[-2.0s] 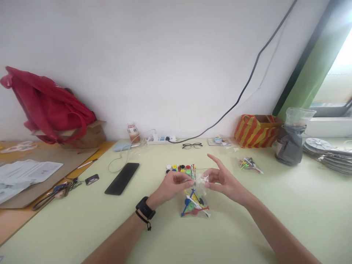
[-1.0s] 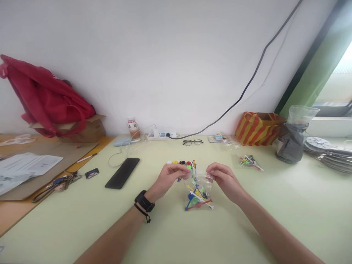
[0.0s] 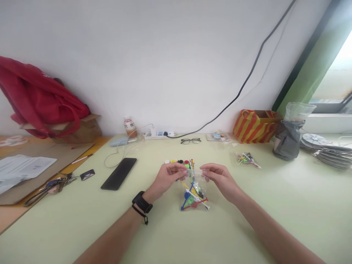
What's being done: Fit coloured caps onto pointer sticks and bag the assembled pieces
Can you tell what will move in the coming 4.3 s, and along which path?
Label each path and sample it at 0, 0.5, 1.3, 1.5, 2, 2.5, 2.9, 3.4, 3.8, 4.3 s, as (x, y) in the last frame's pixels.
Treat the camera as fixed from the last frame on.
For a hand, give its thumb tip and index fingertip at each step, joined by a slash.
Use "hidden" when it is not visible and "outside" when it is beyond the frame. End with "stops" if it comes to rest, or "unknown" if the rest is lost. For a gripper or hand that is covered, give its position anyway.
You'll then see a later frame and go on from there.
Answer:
clear plastic bag of assembled pointers: (195, 194) (195, 191) (194, 189) (194, 188) (194, 187) (192, 185) (193, 185) (193, 195) (192, 203) (198, 207)
left hand: (187, 172)/(188, 170) (189, 173)/(188, 169) (188, 173)/(188, 169) (187, 172)/(188, 170) (188, 173)/(188, 171) (188, 173)/(188, 170) (187, 174)/(188, 172) (193, 179)/(193, 178) (197, 188)/(196, 190) (197, 190)/(193, 194)
right hand: (203, 173)/(200, 171) (202, 172)/(200, 169) (203, 172)/(201, 168) (202, 172)/(201, 172) (203, 171)/(201, 170) (202, 174)/(201, 173) (202, 173)/(202, 175) (199, 178)/(197, 180) (196, 189)/(197, 193) (202, 190)/(207, 199)

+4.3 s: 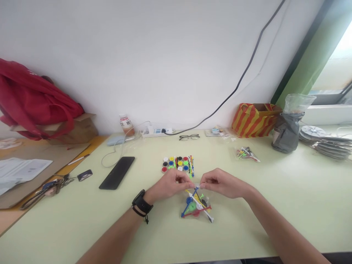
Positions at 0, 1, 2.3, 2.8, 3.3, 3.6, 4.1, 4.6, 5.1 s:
clear plastic bag of assembled pointers: (197, 204) hidden (254, 164) stops
white pointer stick: (191, 164) (191, 164) (191, 164) (191, 164) (191, 164) (191, 164) (192, 157) (193, 157) (206, 163)
left hand: (196, 186)/(193, 190) (202, 193)/(189, 202) (175, 176)/(179, 160) (173, 173)/(179, 159) (173, 170)/(178, 164) (172, 169)/(178, 165) (171, 169)/(176, 164) (177, 173)/(180, 171) (175, 169)/(176, 167)

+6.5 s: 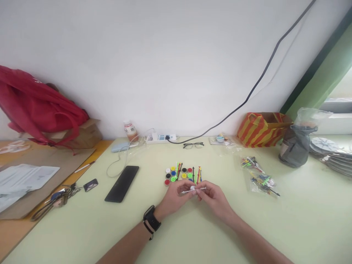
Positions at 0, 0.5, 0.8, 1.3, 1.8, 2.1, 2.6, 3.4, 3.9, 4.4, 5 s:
white cap: (193, 188) (194, 190) (193, 190) (194, 192) (193, 188) (193, 189) (197, 189) (214, 180) (223, 175) stops
white pointer stick: (194, 190) (195, 191) (196, 190) (194, 194) (194, 191) (195, 189) (197, 186) (217, 169) (223, 174) stops
blue cap: (190, 181) (190, 181) (190, 181) (190, 181) hidden hidden hidden hidden (191, 188) (189, 187) (192, 189)
blue pointer stick: (201, 177) (201, 177) (201, 177) (201, 177) (201, 177) (201, 177) (201, 177) (201, 177) (207, 189) (211, 184) (193, 195)
left hand: (197, 193)/(197, 188) (197, 194)/(195, 192) (196, 194)/(196, 191) (193, 192)/(196, 188) (193, 188)/(193, 184) (193, 190)/(192, 185) (197, 197)/(196, 188) (190, 190)/(194, 184) (192, 192)/(195, 188) (192, 190)/(192, 185) (196, 194)/(198, 188)
right hand: (197, 190)/(196, 191) (198, 190)/(198, 191) (200, 188)/(199, 188) (201, 187)/(199, 185) (201, 189)/(201, 174) (202, 189)/(208, 201) (198, 191)/(196, 191) (214, 178)/(210, 176) (209, 185)/(205, 186) (211, 181)/(210, 183) (198, 191)/(194, 188)

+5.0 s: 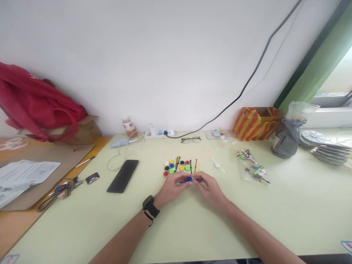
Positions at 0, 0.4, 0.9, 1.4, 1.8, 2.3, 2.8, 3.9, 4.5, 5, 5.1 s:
blue cap: (189, 179) (189, 181) (190, 183) (191, 181) (193, 182) (212, 167) hidden (215, 170) stops
blue pointer stick: (189, 180) (190, 183) (189, 185) (192, 179) (194, 183) (211, 166) (215, 169) stops
green cap: (188, 168) (188, 168) (188, 168) (188, 168) (188, 168) (188, 168) (187, 180) (187, 174) (192, 184) stops
green pointer stick: (192, 171) (192, 171) (192, 171) (192, 171) (192, 171) (192, 171) (194, 177) (195, 177) (190, 187) (191, 185) (192, 184)
left hand: (192, 183)/(194, 178) (192, 185)/(194, 181) (190, 184)/(191, 183) (191, 183)/(189, 180) (193, 186)/(192, 181) (188, 183)/(193, 173) (188, 182)/(192, 180) (189, 181)/(189, 172) (194, 188)/(197, 182) stops
right hand: (194, 181)/(191, 178) (194, 183)/(191, 182) (196, 181)/(193, 182) (203, 175)/(200, 184) (194, 183)/(194, 185) (212, 169)/(211, 169) (200, 178)/(194, 173) (199, 175)/(199, 180) (195, 179)/(196, 179) stops

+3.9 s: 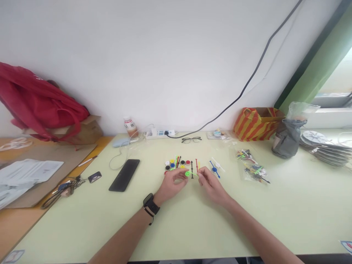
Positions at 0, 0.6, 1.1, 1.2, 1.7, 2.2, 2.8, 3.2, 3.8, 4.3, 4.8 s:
green cap: (188, 174) (193, 183) (193, 183) (193, 182) (190, 181) (191, 177) (212, 170) (212, 169) (212, 167) stops
green pointer stick: (195, 175) (190, 184) (191, 182) (192, 182) (191, 180) (190, 176) (211, 169) (211, 164) stops
yellow cap: (183, 167) (183, 167) (183, 167) (183, 167) (183, 167) (183, 167) (184, 171) (185, 174) (184, 179) (186, 177) (190, 180)
yellow pointer stick: (197, 168) (197, 168) (197, 168) (197, 168) (197, 168) (197, 168) (197, 168) (200, 171) (197, 178) (189, 178) (189, 181)
left hand: (189, 181)/(190, 171) (195, 187)/(198, 182) (195, 187)/(197, 183) (195, 187)/(197, 183) (192, 184)/(193, 183) (192, 182)/(193, 175) (183, 177)/(187, 171) (184, 178)/(189, 176) (190, 182)/(190, 178) (192, 183)/(192, 177) (193, 183)/(195, 179)
right hand: (200, 174)/(199, 179) (195, 178)/(196, 178) (196, 177)/(195, 177) (196, 177)/(195, 177) (197, 177)/(195, 176) (198, 180)/(195, 181) (212, 170)/(210, 169) (204, 177)/(200, 176) (203, 177)/(199, 178) (198, 179)/(192, 179) (196, 182)/(191, 177)

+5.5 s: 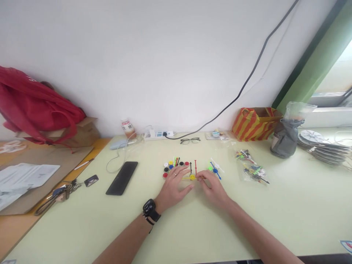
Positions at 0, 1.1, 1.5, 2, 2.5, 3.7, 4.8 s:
yellow cap: (193, 177) (210, 167) stops
yellow pointer stick: (193, 177) (210, 167) stops
black cap: (181, 164) (186, 178) (187, 180) (185, 176) (186, 175) (192, 181) (202, 177)
black pointer stick: (191, 169) (191, 169) (191, 169) (197, 181) (193, 176) (192, 182) (202, 177)
red pointer stick: (196, 168) (208, 158) (209, 158) (209, 158) (209, 158) (209, 158) (201, 156)
left hand: (190, 184)/(192, 172) (186, 181)/(191, 174) (188, 184)/(188, 181) (185, 180)/(188, 175) (187, 183)/(189, 172) (193, 186)/(194, 179) (195, 188)/(194, 170)
right hand: (201, 178)/(197, 179) (211, 169)/(209, 168) (202, 182)/(191, 173) (202, 179)/(197, 182) (200, 179)/(194, 177) (200, 183)/(195, 184) (208, 157)/(206, 159)

